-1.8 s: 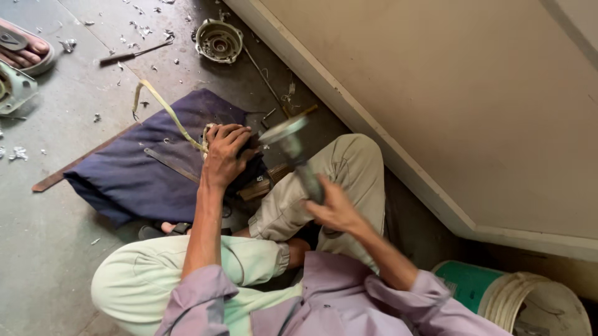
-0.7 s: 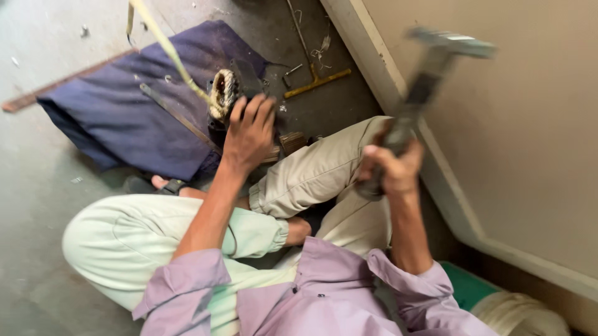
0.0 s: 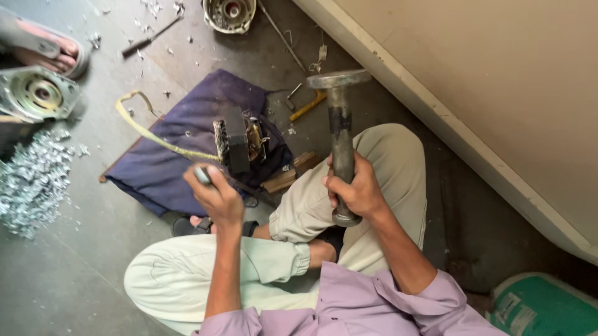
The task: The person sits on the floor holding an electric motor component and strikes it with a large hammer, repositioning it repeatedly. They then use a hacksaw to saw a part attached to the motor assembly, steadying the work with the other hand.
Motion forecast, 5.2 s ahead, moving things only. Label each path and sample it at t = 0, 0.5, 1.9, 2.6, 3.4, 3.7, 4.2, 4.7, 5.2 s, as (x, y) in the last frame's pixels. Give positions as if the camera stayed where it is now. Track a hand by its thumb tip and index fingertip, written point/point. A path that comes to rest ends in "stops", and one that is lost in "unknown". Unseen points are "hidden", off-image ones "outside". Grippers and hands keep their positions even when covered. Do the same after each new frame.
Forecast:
large metal hammer with flat round head: (341, 140) (326, 140) (321, 139) (317, 144) (330, 138) (346, 122) (405, 171) (450, 208) (437, 233)
short flat steel chisel: (203, 175) hidden (159, 115) (198, 108) hidden hidden hidden (187, 195) (187, 195)
long thin hacksaw blade: (238, 185) (238, 185) (238, 185) (238, 185) (238, 185) (238, 185) (212, 182) (163, 209) (216, 198)
left hand: (214, 164)/(210, 163) (247, 133)/(215, 142) (165, 97)/(171, 111) (199, 87)/(210, 102) (187, 159)/(171, 165) (203, 142)/(187, 149) (170, 152)/(176, 153) (134, 212)/(138, 208) (199, 183)/(200, 177)
right hand: (326, 179)/(331, 165) (317, 182)/(318, 167) (313, 175)/(315, 161) (310, 181)/(314, 169) (324, 169)/(327, 155) (343, 153)/(345, 138) unknown

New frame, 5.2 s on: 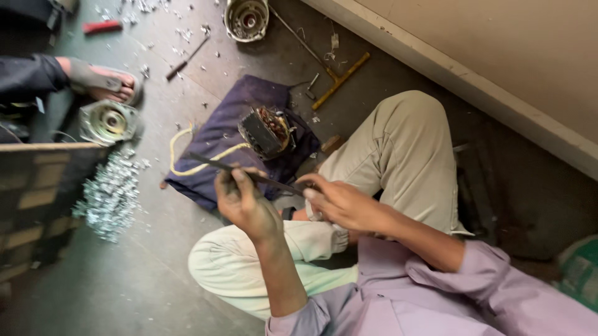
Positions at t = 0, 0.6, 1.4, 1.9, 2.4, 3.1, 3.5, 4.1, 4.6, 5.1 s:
long thin hacksaw blade: (250, 175) (268, 129) (286, 135) (286, 133) (279, 132) (274, 129) (280, 143) (279, 128) (296, 119) (316, 108)
left hand: (237, 172)/(238, 168) (233, 113)/(226, 121) (237, 115)/(240, 127) (239, 110)/(241, 121) (235, 106)/(237, 118) (235, 109)/(237, 121) (233, 109)/(236, 120) (239, 105)/(234, 115) (234, 98)/(225, 107) (243, 113)/(236, 121)
right hand: (315, 192)/(307, 178) (296, 174)/(286, 141) (309, 181)/(297, 146) (314, 189)/(300, 150) (313, 188)/(296, 151) (307, 191)/(295, 152) (305, 193)/(294, 156) (308, 182)/(295, 146) (316, 209)/(316, 170) (337, 150)/(332, 128)

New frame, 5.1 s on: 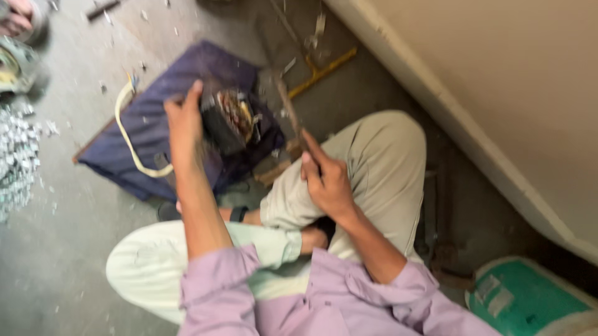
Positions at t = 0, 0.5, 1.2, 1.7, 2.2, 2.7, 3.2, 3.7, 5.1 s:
motor stator with cream cable: (229, 121) (220, 124) (228, 127) (228, 127) (228, 123) (227, 116) (225, 108) hidden (220, 100)
long thin hacksaw blade: (290, 107) (282, 100) (262, 115) (228, 116) (231, 113) (230, 108) (229, 109) (241, 115) hidden
left hand: (196, 84)/(186, 89) (229, 144)/(185, 120) (210, 108)/(212, 113) (199, 116)/(206, 120) (200, 95)/(209, 121) (191, 76)/(209, 108) (189, 61)/(205, 90) unknown
right hand: (304, 154)/(303, 129) (303, 158)/(301, 132) (278, 184)/(278, 151) (256, 190)/(254, 155) (254, 181)/(247, 141) (253, 180)/(247, 134) (261, 177)/(246, 133) (265, 187)/(256, 142) (265, 180)/(253, 137)

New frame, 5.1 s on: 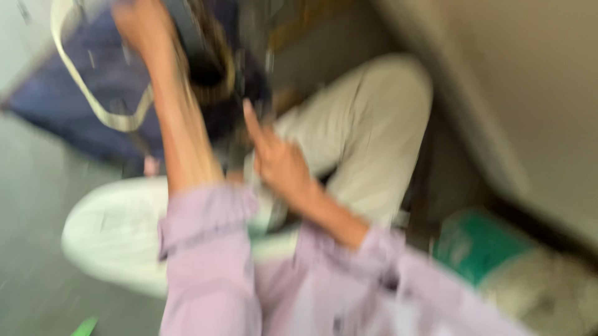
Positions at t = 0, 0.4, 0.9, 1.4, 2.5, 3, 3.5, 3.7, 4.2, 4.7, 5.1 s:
motor stator with cream cable: (201, 51) (201, 41) (179, 25) (184, 30) (208, 62) (208, 56) (219, 73) (217, 75) stops
short flat steel chisel: (146, 140) (146, 140) (146, 140) (146, 140) (146, 140) (146, 140) (146, 140) (146, 140) (142, 121) (139, 120) (151, 123)
long thin hacksaw blade: hidden (205, 20) (179, 18) (187, 12) (215, 80) (243, 51) (270, 25) outside (272, 10) (277, 10) (283, 19)
left hand: outside outside outside outside/(154, 7) outside/(171, 24) outside/(184, 35) (187, 23)/(200, 54) (176, 49)/(165, 60) (161, 126)/(135, 134) (134, 126)/(134, 134) (152, 121)/(159, 132)
right hand: (257, 147)/(247, 98) (248, 118)/(232, 68) (229, 110)/(211, 60) (228, 99)/(212, 51) (254, 159)/(247, 115) (323, 152)/(316, 106) (283, 68)/(284, 22) (287, 47)/(298, 8) (275, 49)/(284, 11) (280, 36)/(287, 9) (317, 6)/outside

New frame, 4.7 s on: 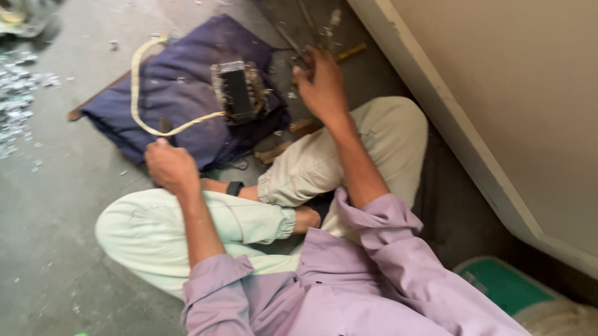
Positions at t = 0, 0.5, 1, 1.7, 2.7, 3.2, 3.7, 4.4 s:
short flat steel chisel: (167, 131) (178, 137) (182, 136) (188, 134) stops
hand saw with wooden handle: (423, 213) (423, 213) (429, 216) (437, 220) (300, 93) (251, 97) (259, 91) (274, 123)
left hand: (162, 137)/(160, 145) (179, 137)/(183, 148) unknown
right hand: (298, 69)/(307, 49) (331, 47)/(333, 37) (418, 180)/(432, 166) (420, 273)/(437, 243) (313, 163)/(314, 135) (264, 161)/(274, 131) (278, 158)/(278, 128) (285, 160)/(276, 125)

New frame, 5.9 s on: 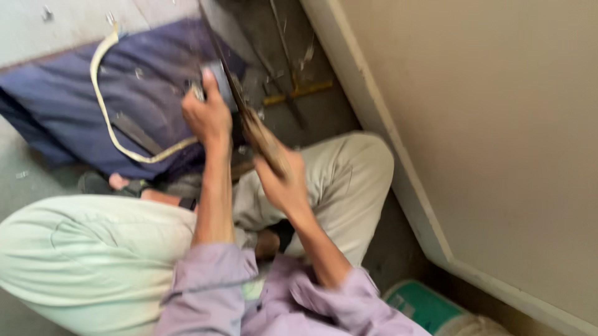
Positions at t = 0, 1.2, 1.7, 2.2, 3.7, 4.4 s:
motor stator with cream cable: (219, 89) (224, 92) (222, 79) (215, 52) (242, 63) (250, 65)
hand saw with wooden handle: (238, 98) (253, 122) (258, 114) (242, 34) (265, 89) (329, 103)
left hand: (204, 65)/(209, 78) (212, 67)/(216, 76) (211, 57)/(214, 64) (200, 23)/(205, 43) (222, 52)/(220, 58) (223, 37)/(226, 51)
right hand: (263, 174)/(256, 141) (264, 164)/(263, 131) (273, 160)/(269, 133) (280, 149)/(274, 120) (273, 164)/(281, 129) (349, 190)/(350, 153)

